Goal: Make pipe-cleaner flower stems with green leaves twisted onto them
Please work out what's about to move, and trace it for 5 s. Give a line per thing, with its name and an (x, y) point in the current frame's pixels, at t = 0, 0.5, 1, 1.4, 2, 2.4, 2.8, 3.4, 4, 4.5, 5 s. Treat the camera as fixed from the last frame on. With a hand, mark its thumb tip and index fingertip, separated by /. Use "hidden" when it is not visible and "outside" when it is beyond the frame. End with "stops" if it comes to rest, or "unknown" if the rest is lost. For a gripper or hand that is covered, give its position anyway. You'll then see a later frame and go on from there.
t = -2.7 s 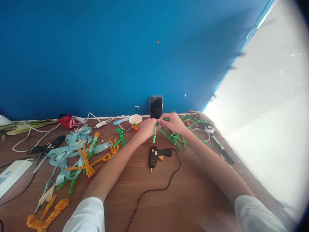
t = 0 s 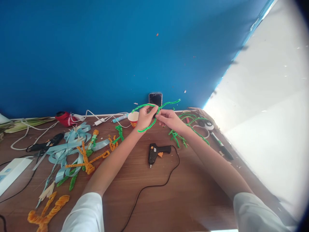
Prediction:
twisted green pipe cleaners: (159, 109) (159, 109) (160, 112) (160, 120) (151, 106) (150, 101) (154, 103) (161, 108) (157, 110) (159, 106) (159, 109)
right hand: (156, 116)/(159, 121) (158, 117)/(160, 119) (162, 113)/(160, 113) (165, 112)/(162, 113) (160, 115)/(155, 111) (166, 108)/(164, 102) (165, 108)/(164, 104) (162, 111)/(160, 108) (163, 114)/(155, 107) (162, 111)/(162, 113) (159, 114)/(159, 117)

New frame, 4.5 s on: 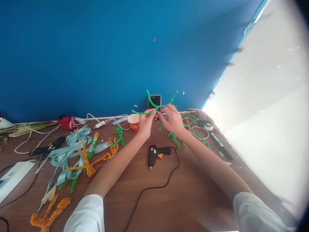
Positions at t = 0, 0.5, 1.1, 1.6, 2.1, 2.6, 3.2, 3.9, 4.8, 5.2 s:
twisted green pipe cleaners: (157, 108) (158, 111) (157, 114) (155, 113) (154, 114) (153, 115) (153, 113) (152, 115) (149, 122) (144, 122)
left hand: (157, 111)/(157, 110) (157, 113)/(156, 113) (156, 113)/(154, 115) (154, 110)/(154, 110) (154, 108)/(153, 107) (153, 108)/(153, 111) (150, 105)/(151, 107) (151, 107)/(153, 110) (150, 106)/(147, 114) (139, 97)/(139, 105)
right hand: (160, 113)/(161, 115) (158, 115)/(158, 119) (161, 119)/(161, 121) (157, 116)/(159, 114) (155, 117)/(154, 125) (154, 119)/(155, 129) (155, 118)/(156, 126) (153, 119)/(154, 125) (150, 128)/(153, 133) (147, 130)/(150, 135)

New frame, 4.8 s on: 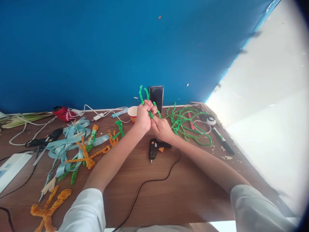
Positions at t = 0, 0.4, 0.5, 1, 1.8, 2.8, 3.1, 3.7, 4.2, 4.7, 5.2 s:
twisted green pipe cleaners: (151, 114) (145, 115) (145, 114) (159, 109) (163, 112) (169, 125) (169, 125) (165, 101) (173, 95) (165, 102) (164, 104)
left hand: (152, 97)/(149, 106) (141, 86)/(141, 95) (139, 85)/(140, 91) (158, 109)/(154, 112) (161, 114)/(154, 119) (167, 128)/(154, 133) (167, 126)/(153, 131) (147, 99)/(151, 104) (168, 91)/(168, 96) (163, 96)/(160, 100) (160, 100)/(164, 100)
right hand: (152, 121)/(154, 126) (148, 123)/(152, 128) (149, 122)/(155, 126) (160, 113)/(166, 117) (164, 115)/(171, 119) (171, 128)/(183, 133) (171, 126)/(182, 133) (171, 102)/(169, 108) (174, 98)/(170, 99) (165, 106)/(162, 106) (168, 103)/(167, 99)

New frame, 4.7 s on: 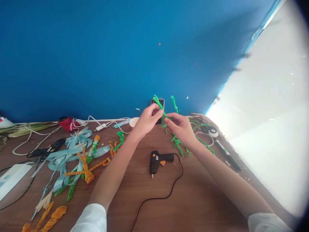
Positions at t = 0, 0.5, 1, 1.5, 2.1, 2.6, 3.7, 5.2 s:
left hand: (164, 110)/(161, 114) (161, 113)/(165, 114) (156, 110)/(155, 106) (161, 108)/(161, 110) (167, 121)/(168, 119) (168, 124)/(171, 121) (167, 113)/(168, 117) (155, 106)/(160, 113)
right hand: (166, 119)/(163, 119) (168, 116)/(168, 112) (174, 114)/(174, 112) (171, 120)/(170, 119) (169, 117)/(167, 116) (166, 119)/(168, 119) (171, 114)/(174, 118) (169, 115)/(169, 119)

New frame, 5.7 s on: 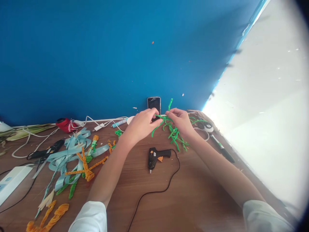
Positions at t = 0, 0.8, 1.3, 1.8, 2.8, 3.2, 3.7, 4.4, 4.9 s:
twisted green pipe cleaners: (165, 117) (165, 113) (166, 111) (167, 114) (157, 111) (160, 111) (163, 114) (166, 114) (166, 114)
left hand: (162, 120)/(160, 119) (162, 119)/(164, 122) (163, 117)/(165, 117) (164, 116)/(163, 122) (157, 113)/(160, 110) (162, 112)/(163, 113) (165, 117)/(165, 116) (166, 115)/(168, 116) (155, 106)/(166, 109)
right hand: (167, 112)/(169, 117) (169, 111)/(169, 117) (170, 110)/(168, 112) (168, 112)/(165, 117) (165, 115)/(159, 114) (166, 114)/(161, 120) (167, 117)/(165, 117) (169, 117)/(168, 117) (170, 115)/(168, 112)

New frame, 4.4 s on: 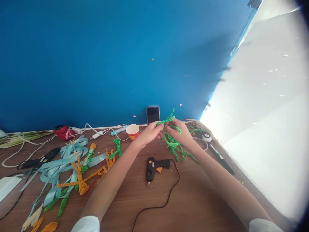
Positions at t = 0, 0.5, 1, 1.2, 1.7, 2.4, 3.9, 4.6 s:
twisted green pipe cleaners: (165, 124) (165, 124) (163, 125) (161, 126) (157, 128) (161, 125) (157, 128) (162, 128)
left hand: (165, 124)/(167, 126) (154, 116)/(165, 119) (157, 117)/(163, 118) (159, 117)/(163, 121) (154, 116)/(159, 118) (154, 116)/(166, 119) (156, 117)/(159, 119) (164, 121)/(165, 124)
right hand: (168, 127)/(167, 127) (169, 125)/(167, 122) (168, 125)/(165, 123) (167, 128)/(162, 126) (162, 132)/(158, 129) (164, 127)/(161, 125) (160, 132)/(153, 131) (159, 130)/(159, 133)

